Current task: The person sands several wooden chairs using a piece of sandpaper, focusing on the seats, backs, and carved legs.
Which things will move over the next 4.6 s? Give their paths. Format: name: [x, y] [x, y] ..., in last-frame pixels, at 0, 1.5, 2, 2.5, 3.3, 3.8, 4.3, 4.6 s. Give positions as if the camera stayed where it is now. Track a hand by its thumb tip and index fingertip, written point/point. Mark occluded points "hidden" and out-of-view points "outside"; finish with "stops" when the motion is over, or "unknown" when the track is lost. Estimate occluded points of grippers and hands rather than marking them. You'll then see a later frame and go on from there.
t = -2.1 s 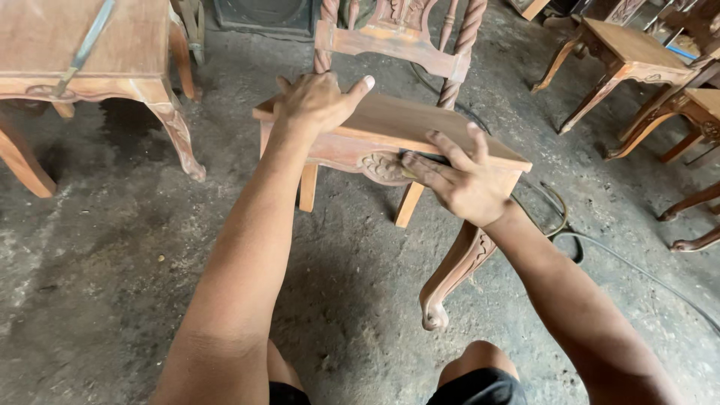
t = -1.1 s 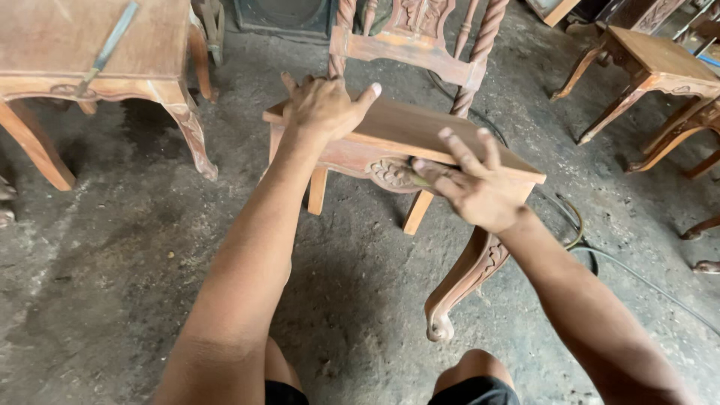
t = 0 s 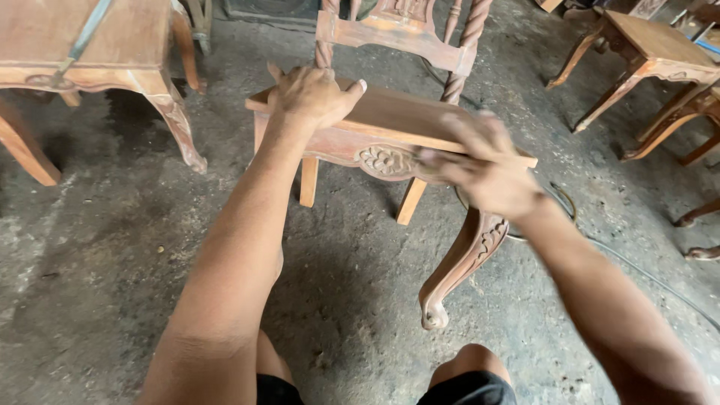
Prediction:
carved wooden chair with twisted posts: [394, 116] [402, 112] [405, 118] [404, 109] [422, 128] [394, 113] [421, 122] [411, 124]
piece of sandpaper: [441, 164] [378, 152] [508, 177] [473, 158] [335, 152] [389, 160] [342, 150] [314, 152]
left hand: [360, 82]/[321, 75] [351, 72]/[331, 62] [360, 78]/[341, 62] [357, 83]/[335, 67] [337, 80]/[311, 62] [329, 68]/[311, 68] [330, 68]/[309, 53] [336, 63]/[319, 72]
right hand: [467, 173]/[427, 156] [388, 162]/[365, 144] [520, 191]/[499, 175] [464, 165]/[460, 155] [360, 160]/[325, 145] [376, 172]/[359, 152] [361, 161]/[343, 148] [328, 164]/[309, 144]

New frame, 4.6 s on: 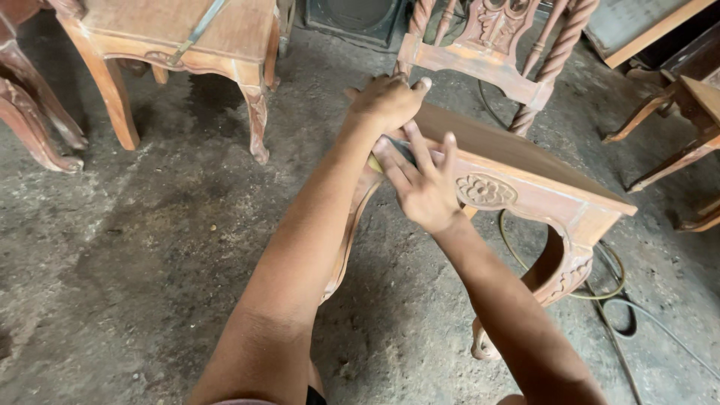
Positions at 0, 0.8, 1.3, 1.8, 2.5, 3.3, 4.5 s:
piece of sandpaper: [389, 155] [398, 125] [374, 127] [388, 136] [370, 138] [401, 150] [375, 133]
left hand: [426, 77]/[404, 83] [394, 180]/[355, 142] [376, 176]/[356, 159] stops
right hand: [400, 169]/[388, 146] [397, 152]/[379, 126] [398, 148]/[370, 120] [400, 155]/[379, 125] [393, 157]/[367, 129] [413, 167]/[381, 140] [400, 157]/[371, 128]

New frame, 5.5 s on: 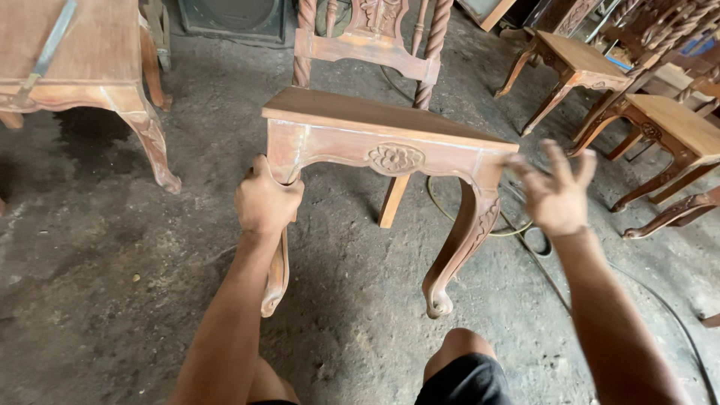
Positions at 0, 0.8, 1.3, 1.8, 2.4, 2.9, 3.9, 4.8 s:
carved wooden chair with twisted posts: [382, 119] [369, 118] [371, 120] [372, 116] [369, 119] [353, 148] [366, 128] [377, 193]
piece of sandpaper: [520, 171] [268, 160] [432, 288] [445, 283] [485, 184] [449, 289] [525, 157] [465, 262]
left hand: [296, 176]/[267, 170] [281, 168]/[253, 161] [275, 170]/[254, 159] [281, 169]/[260, 161] [274, 178]/[248, 171] [266, 190]/[247, 176] [270, 193]/[246, 190] [302, 248]/[243, 266]
right hand: [532, 173]/[513, 162] [288, 177]/[264, 149] [436, 299]/[437, 281] [447, 286]/[452, 268] [473, 184]/[491, 174] [448, 295]/[441, 286] [534, 167]/[532, 184] [474, 269]/[478, 267]

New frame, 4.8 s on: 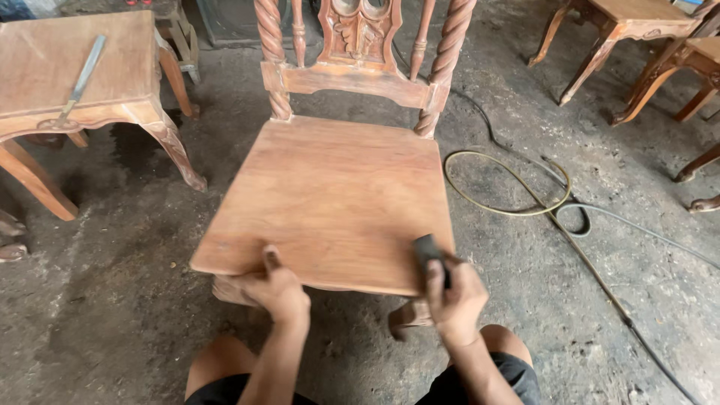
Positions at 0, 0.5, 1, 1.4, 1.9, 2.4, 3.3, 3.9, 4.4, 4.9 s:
carved wooden chair with twisted posts: [338, 191] [292, 192] [310, 188] [339, 195] [336, 186] [347, 191] [301, 189] [306, 180] [312, 182] [309, 186]
piece of sandpaper: [430, 256] [453, 163] [429, 106] [502, 138] [485, 128] [509, 167] [397, 244] [399, 253] [421, 235] [454, 232]
left hand: [272, 247]/[217, 263] [215, 220]/[186, 220] [311, 280]/[266, 273] [303, 275]/[269, 260] [291, 253]/[265, 240] [270, 246]/[252, 233] [343, 234]/[322, 221] [365, 216]/[349, 205] [366, 225]/[348, 210] [364, 222]/[343, 208]
right hand: [437, 263]/[444, 261] [466, 165]/[461, 174] [437, 99]/[412, 93] [497, 151]/[478, 145] [483, 141]/[471, 140] [502, 178]/[484, 171] [399, 250]/[401, 228] [398, 263]/[400, 240] [427, 254]/[428, 236] [445, 233]/[446, 235]

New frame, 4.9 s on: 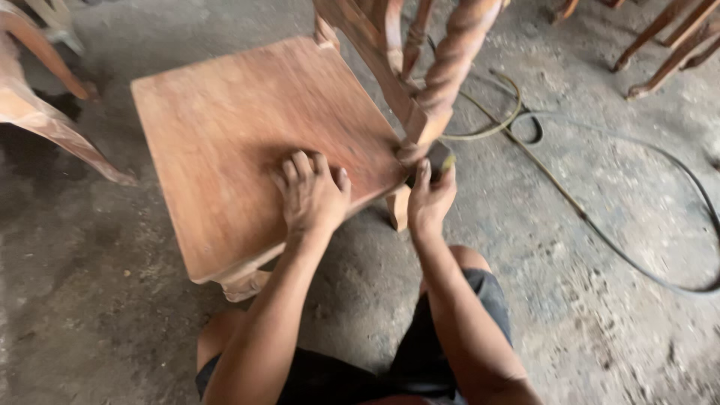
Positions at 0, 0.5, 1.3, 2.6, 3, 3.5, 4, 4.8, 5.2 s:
carved wooden chair with twisted posts: [270, 141] [260, 139] [258, 140] [312, 150] [312, 150] [312, 150] [312, 150] [302, 83] [293, 52]
piece of sandpaper: [436, 161] [408, 197] [439, 181] [388, 240] [378, 257] [374, 269] [478, 186] [447, 29] [259, 148]
left hand: [342, 170]/[314, 159] [345, 169]/[317, 155] [343, 173]/[314, 156] [396, 261]/[380, 220] [395, 271]/[379, 247] [360, 259]/[353, 250] [319, 263]/[288, 212] [292, 147]/[251, 114] [262, 79]/[234, 64]
right hand: [428, 164]/[428, 166] [408, 185]/[412, 184] [431, 176]/[434, 173] [399, 234]/[396, 252] [387, 261]/[380, 265] [394, 292]/[374, 251] [490, 193]/[481, 160] [435, 27]/[432, 14] [255, 148]/[244, 142]

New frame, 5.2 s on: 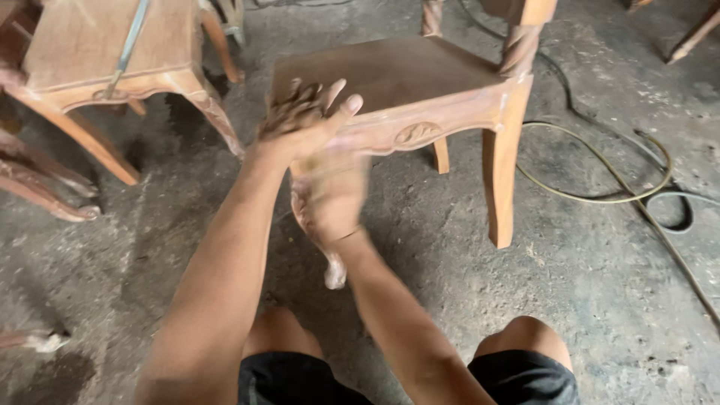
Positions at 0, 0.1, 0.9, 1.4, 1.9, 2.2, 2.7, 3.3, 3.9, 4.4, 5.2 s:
carved wooden chair with twisted posts: [394, 79] [386, 80] [379, 72] [368, 64] [374, 73] [377, 73] [385, 73] [386, 67] [384, 68] [381, 65] [375, 65]
piece of sandpaper: [335, 166] [285, 182] [351, 152] [395, 137] [319, 174] [316, 190] [372, 169] [360, 147] [348, 142] [369, 130] [342, 144]
left hand: [354, 102]/[336, 81] [351, 102]/[334, 80] [299, 98]/[299, 98] [300, 97]/[299, 90] [304, 102]/[304, 97] [299, 105]/[304, 97] [298, 98]/[302, 94] [297, 96]/[301, 91] stops
right hand: [331, 166]/[324, 157] [277, 203]/[269, 190] [362, 156]/[337, 145] [393, 141]/[390, 120] [321, 182]/[322, 177] [328, 184]/[324, 180] [367, 172]/[376, 171] [353, 137]/[357, 150] [338, 141]/[349, 158] [350, 132]/[355, 141] [340, 135]/[348, 138]

